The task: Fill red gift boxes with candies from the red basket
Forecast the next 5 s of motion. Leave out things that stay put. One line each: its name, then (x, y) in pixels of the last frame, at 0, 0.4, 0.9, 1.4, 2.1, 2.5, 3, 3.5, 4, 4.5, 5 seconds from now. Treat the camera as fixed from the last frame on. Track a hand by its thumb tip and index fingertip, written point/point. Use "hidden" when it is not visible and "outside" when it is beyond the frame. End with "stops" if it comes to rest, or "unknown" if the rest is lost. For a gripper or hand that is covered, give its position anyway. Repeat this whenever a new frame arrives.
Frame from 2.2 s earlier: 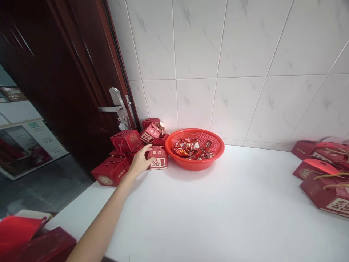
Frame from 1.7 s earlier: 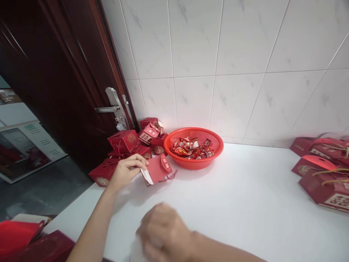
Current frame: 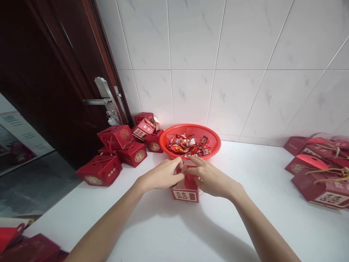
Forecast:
small red gift box with cord handles: (186, 186) (188, 188) (188, 193) (193, 197) (198, 191) (197, 190) (198, 187) stops
left hand: (180, 175)/(180, 173) (180, 183)/(175, 183) (187, 176)/(179, 184) (179, 191)/(166, 188) (198, 209)/(193, 167) (199, 210)/(191, 167) (200, 203)/(194, 167) (190, 148)/(191, 145) (192, 143)/(191, 140) (181, 138)/(183, 137) (187, 138)/(183, 138)

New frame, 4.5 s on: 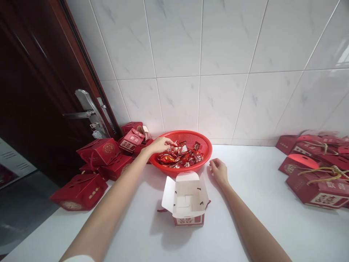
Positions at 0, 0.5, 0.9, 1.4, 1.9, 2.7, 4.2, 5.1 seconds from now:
left hand: (171, 148)/(173, 146) (179, 145)/(174, 147) (179, 150)/(176, 144) (183, 151)/(188, 142) (191, 150)/(190, 142) (194, 133)/(194, 133) (189, 135)/(191, 132) (194, 131)/(192, 134)
right hand: (210, 160)/(210, 164) (211, 160)/(210, 164) (211, 161)/(210, 164) (210, 160)/(209, 164) (209, 127)/(208, 130) (198, 133)/(199, 133) (194, 136)/(199, 136) (191, 134)/(195, 134)

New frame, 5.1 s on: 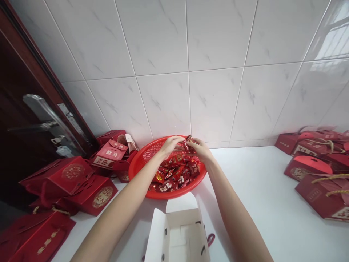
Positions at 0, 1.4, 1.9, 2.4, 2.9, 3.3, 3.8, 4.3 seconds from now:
handful of red wrapped candies: (187, 144) (188, 146) (188, 144) (189, 147) (192, 144) (194, 142) stops
left hand: (187, 138)/(185, 141) (188, 143)/(184, 145) (186, 141)/(181, 145) (189, 141)/(185, 146) (182, 167)/(181, 158) (183, 162)/(184, 156) (178, 156)/(180, 150) (188, 157)/(182, 159)
right hand: (183, 142)/(188, 141) (179, 150)/(182, 147) (180, 153)/(181, 145) (179, 151)/(182, 148) (183, 144)/(188, 143) (186, 142)/(190, 141) stops

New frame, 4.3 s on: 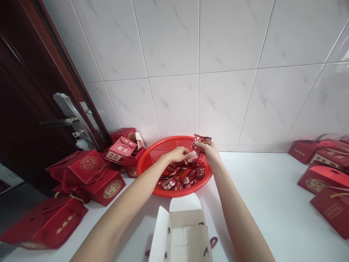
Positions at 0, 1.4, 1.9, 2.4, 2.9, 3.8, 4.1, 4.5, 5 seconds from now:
white and red wrapped candy: (191, 156) (184, 138) (183, 149) (185, 152) (182, 153) (177, 154) stops
left hand: (194, 158)/(188, 159) (193, 144)/(190, 143) (187, 154)/(185, 150) (186, 162)/(189, 154) (179, 163)/(186, 160) (191, 166)/(199, 161) (192, 169)/(197, 164) (194, 169)/(196, 164) (191, 143)/(192, 142)

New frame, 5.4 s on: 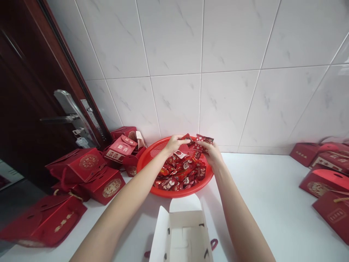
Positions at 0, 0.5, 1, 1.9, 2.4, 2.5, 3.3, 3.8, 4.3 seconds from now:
small red gift box with cord handles: (186, 235) (186, 235) (186, 235) (186, 235) (186, 235) (186, 235) (186, 235) outside outside
handful of red wrapped candies: (203, 143) (202, 142) (203, 141) (203, 140) (191, 230) (189, 231) (176, 214) (183, 258) outside
left hand: (192, 141)/(193, 141) (194, 139)/(195, 142) (192, 178)/(193, 173) (183, 187)/(185, 176) (172, 208)/(176, 200) (174, 210)/(176, 205) (161, 210)/(160, 211) (159, 227)/(167, 227) (160, 223)/(168, 221)
right hand: (196, 142)/(198, 139) (196, 141)/(198, 139) (199, 140)/(201, 139) (199, 140)/(201, 140) (191, 261)/(187, 238) (186, 261)/(186, 237) (166, 234)/(169, 218) outside/(171, 260) outside

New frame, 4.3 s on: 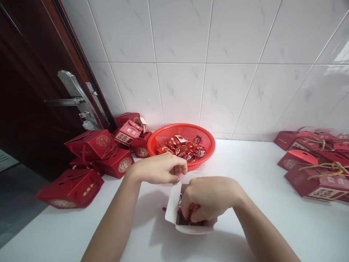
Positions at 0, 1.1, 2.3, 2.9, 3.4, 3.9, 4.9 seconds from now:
left hand: (176, 181)/(182, 180) (180, 188)/(184, 181) (183, 191)/(193, 187) (189, 188)/(189, 177) (188, 189)/(192, 179) (196, 196)/(191, 193) (195, 208)/(192, 199)
right hand: (197, 218)/(200, 223) (213, 187)/(211, 184) (213, 210)/(200, 197) (210, 217)/(197, 201) (210, 225)/(196, 199) (206, 222)/(198, 194) (211, 193)/(211, 197)

